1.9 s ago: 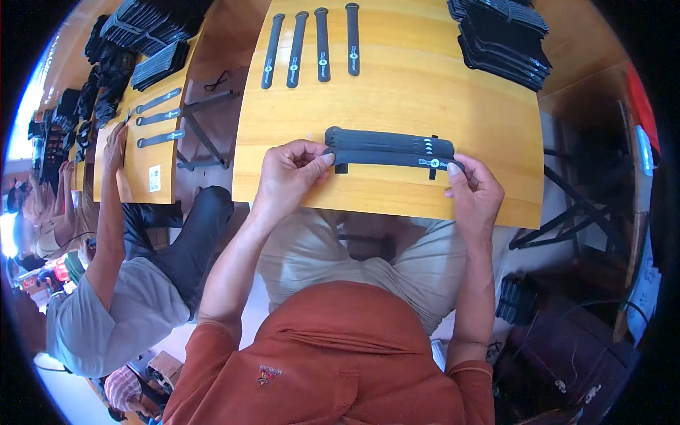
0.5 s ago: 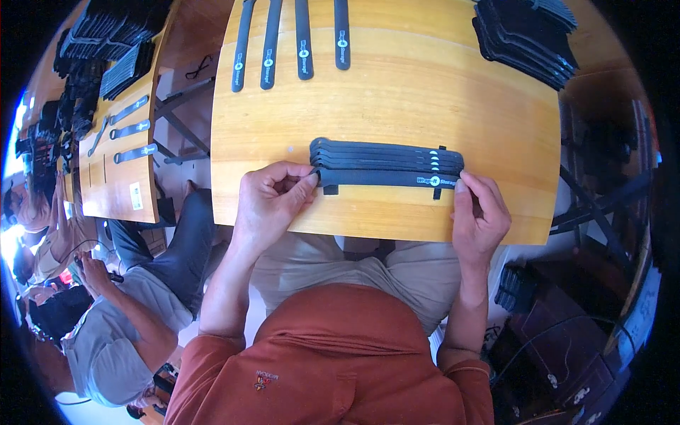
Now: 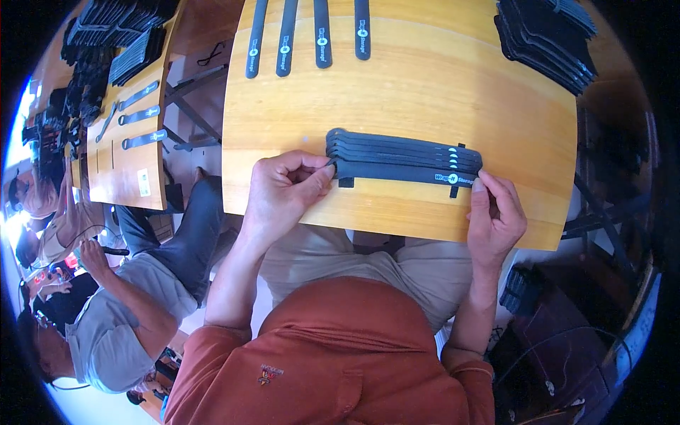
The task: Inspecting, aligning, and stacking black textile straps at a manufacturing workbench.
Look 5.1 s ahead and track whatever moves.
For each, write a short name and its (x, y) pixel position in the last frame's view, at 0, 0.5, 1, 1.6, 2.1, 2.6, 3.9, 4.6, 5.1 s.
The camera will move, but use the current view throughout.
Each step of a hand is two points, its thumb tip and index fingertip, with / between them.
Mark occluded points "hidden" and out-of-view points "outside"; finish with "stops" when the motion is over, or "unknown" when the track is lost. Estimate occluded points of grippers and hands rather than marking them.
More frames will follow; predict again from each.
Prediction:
left hand: (329, 171)/(330, 167) (329, 170)/(331, 168) (329, 170)/(330, 169) (328, 168)/(328, 168) (328, 171)/(329, 168) (328, 171)/(330, 168) (331, 163)/(332, 162) (335, 157)/(332, 154) (331, 171)/(324, 154)
right hand: (478, 185)/(479, 174) (478, 184)/(480, 174) (478, 182)/(480, 172) (477, 183)/(478, 174) (477, 183)/(479, 174) (478, 184)/(479, 175) (475, 180)/(477, 171) (402, 198)/(431, 158) unknown

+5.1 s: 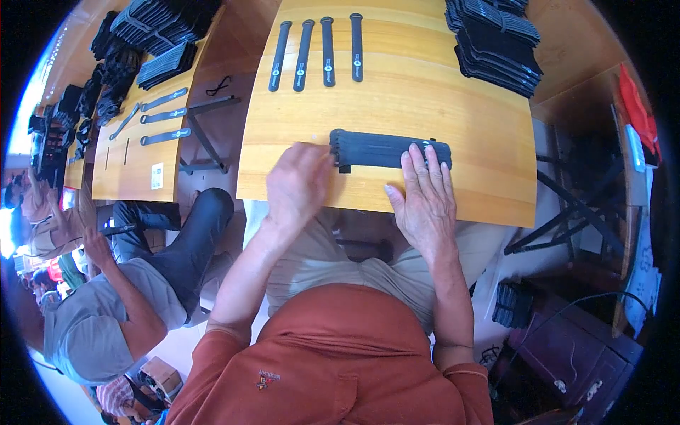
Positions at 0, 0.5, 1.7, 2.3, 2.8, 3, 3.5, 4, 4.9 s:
black strap with logo: (357, 47) (357, 47) (402, 54) (324, 205) (359, 184) (367, 176) (384, 165) (387, 162) (387, 160)
left hand: (331, 166)/(326, 152) (336, 195)/(334, 153) (342, 193)/(339, 152) (300, 186)/(317, 184) (312, 175)/(316, 174) (318, 170)/(324, 169) (330, 164)/(333, 163) (331, 165)/(333, 166) (331, 166)/(330, 168)

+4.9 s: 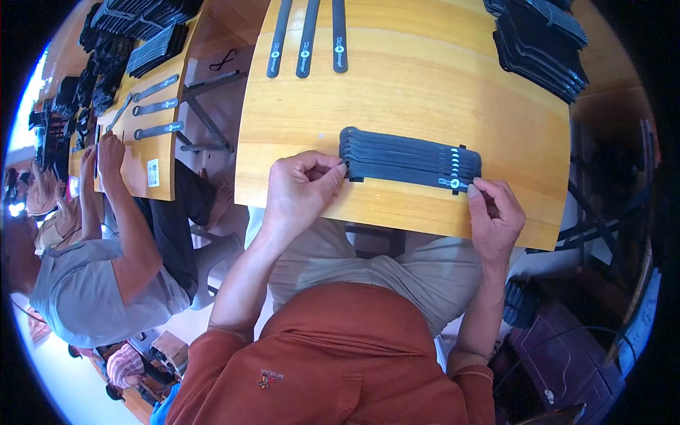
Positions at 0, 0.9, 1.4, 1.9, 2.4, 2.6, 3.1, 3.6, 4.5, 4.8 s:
right hand: (473, 189)/(476, 183) (474, 187)/(476, 181) (472, 188)/(475, 182) (473, 187)/(475, 182) (472, 187)/(474, 182) (472, 187)/(474, 182) (471, 188)/(473, 182) (471, 187)/(472, 181) (468, 191)/(470, 177) (380, 198)/(387, 166)

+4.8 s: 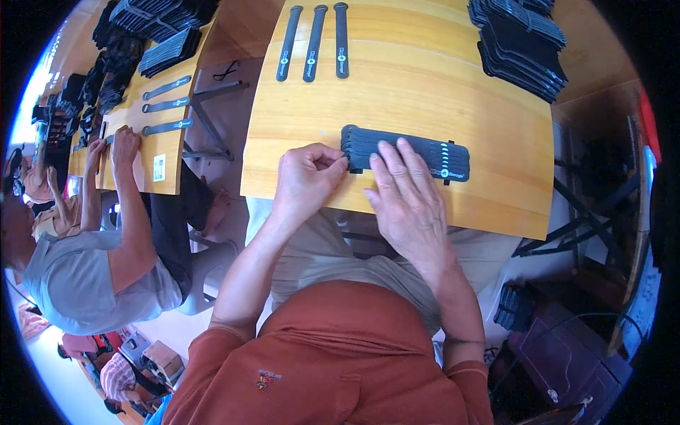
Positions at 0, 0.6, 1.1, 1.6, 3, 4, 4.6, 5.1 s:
black strap with logo: (342, 39) (342, 39) (342, 39) (342, 39) (323, 214) (343, 191) (334, 185) (335, 182)
left hand: (342, 162)/(341, 162) (348, 177)/(352, 155) (349, 193)/(354, 157) (346, 199)/(347, 157) (314, 185)/(340, 173) (277, 210)/(292, 207) (264, 216)/(276, 205) (269, 218)/(277, 211)
right hand: (378, 190)/(384, 159) (364, 194)/(374, 159) (430, 202)/(444, 169) (437, 176)/(445, 156) (402, 268)/(404, 263) (420, 193)/(423, 173) (398, 184)/(409, 170) (407, 180)/(415, 165)

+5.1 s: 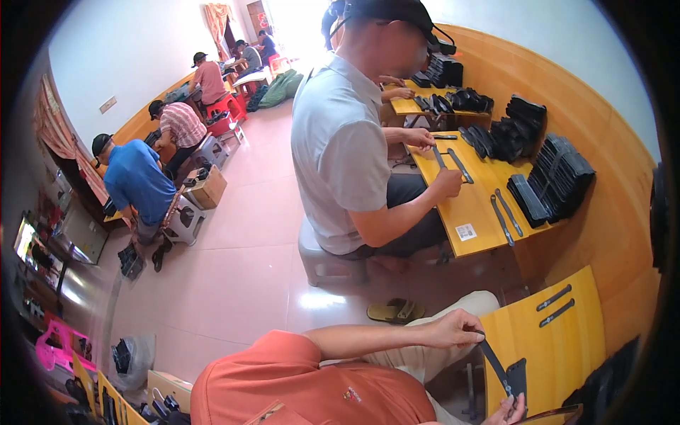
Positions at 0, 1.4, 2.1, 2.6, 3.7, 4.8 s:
black strap with logo: (494, 362) (502, 394) stops
left hand: (481, 338)/(482, 341) (500, 361)/(498, 362) stops
right hand: (512, 395)/(518, 394) outside stops

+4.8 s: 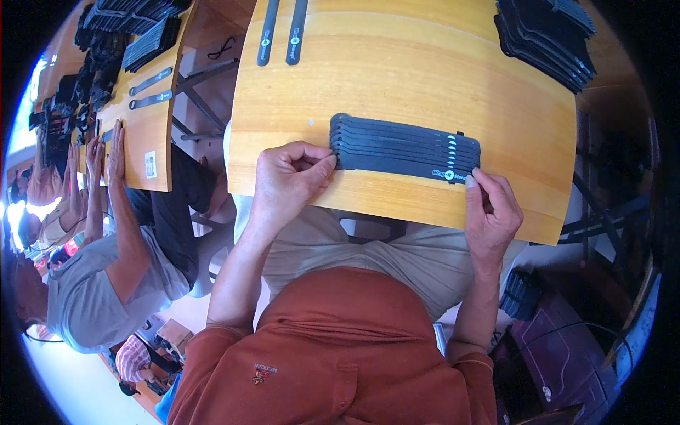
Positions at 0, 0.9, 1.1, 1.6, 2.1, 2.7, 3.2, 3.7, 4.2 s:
left hand: (333, 158)/(331, 158) (331, 158)/(330, 158) (331, 158)/(328, 159) (333, 157)/(332, 157) (334, 155)/(333, 157) (330, 155)/(329, 156) (342, 177)/(344, 147) (352, 199)/(346, 145) (342, 200)/(340, 150)
right hand: (472, 181)/(475, 172) (470, 181)/(473, 173) (468, 181)/(472, 173) (471, 180)/(474, 171) (467, 184)/(471, 172) (367, 199)/(380, 165) (368, 198)/(380, 163) (430, 196)/(442, 170) (438, 195)/(448, 170)

